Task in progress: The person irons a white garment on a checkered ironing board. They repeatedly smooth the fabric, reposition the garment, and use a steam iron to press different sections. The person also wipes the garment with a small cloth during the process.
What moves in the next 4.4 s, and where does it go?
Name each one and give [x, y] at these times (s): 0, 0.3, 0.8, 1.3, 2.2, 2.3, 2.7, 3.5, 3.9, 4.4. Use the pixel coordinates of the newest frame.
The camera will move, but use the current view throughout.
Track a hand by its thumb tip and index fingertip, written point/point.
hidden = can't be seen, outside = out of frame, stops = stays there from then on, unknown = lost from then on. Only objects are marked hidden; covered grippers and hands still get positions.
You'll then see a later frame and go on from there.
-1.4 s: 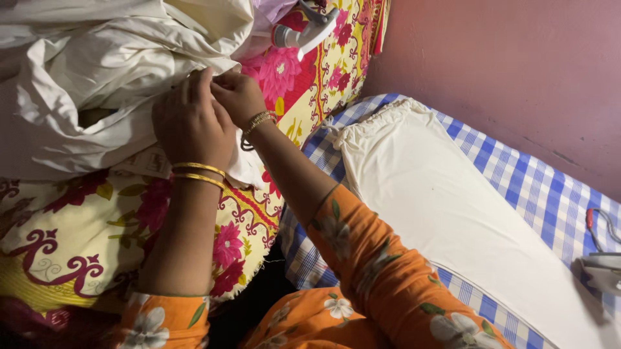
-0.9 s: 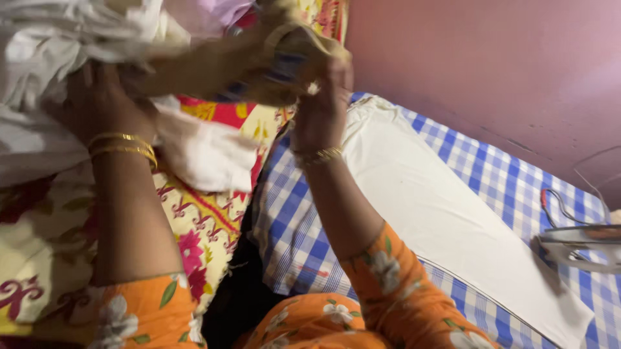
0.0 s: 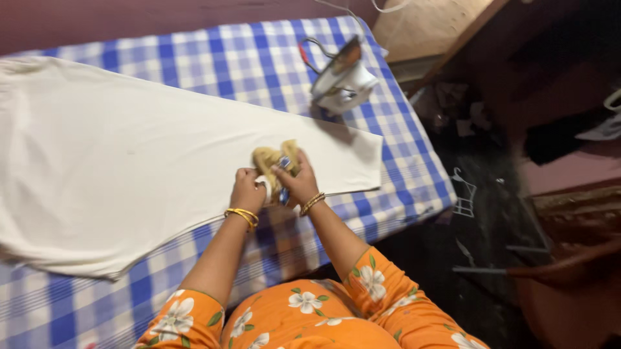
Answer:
small tan cloth: [277, 167] [310, 140] [328, 147] [316, 136] [294, 134] [293, 139] [391, 146] [358, 142] [305, 149] [390, 160]
left hand: [263, 184]/[261, 170] [268, 164]/[270, 146] [274, 150]/[261, 130] [279, 146]/[273, 125] [280, 140]/[271, 117] [280, 142]/[269, 120] [281, 145]/[268, 123] [281, 142]/[270, 118] [280, 141]/[272, 116] [289, 143]/[278, 118]
right hand: [275, 170]/[288, 148] [297, 147]/[311, 132] [321, 153]/[318, 150] [308, 143]/[308, 137] [291, 141]/[291, 133] [283, 146]/[281, 139] [378, 143]/[376, 133] [348, 142]/[353, 131] [299, 153]/[299, 147] [374, 160]/[374, 156]

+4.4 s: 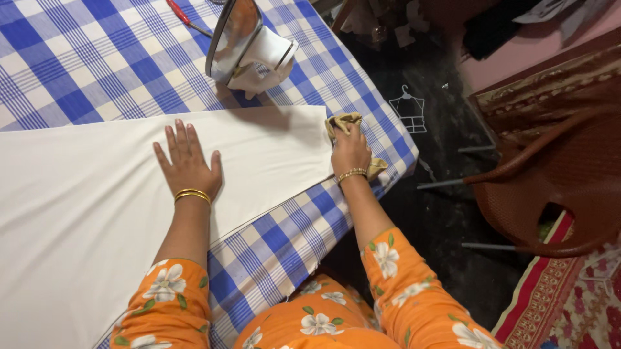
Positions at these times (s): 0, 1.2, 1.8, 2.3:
small tan cloth: [351, 138] [331, 154] [306, 148] [221, 147]
left hand: [222, 155]/[195, 126] [321, 188]/[280, 149] [314, 187]/[274, 147] [210, 183]/[175, 175]
right hand: [333, 143]/[332, 136] [316, 158]/[319, 155] [293, 156]/[291, 148] [218, 160]/[217, 140]

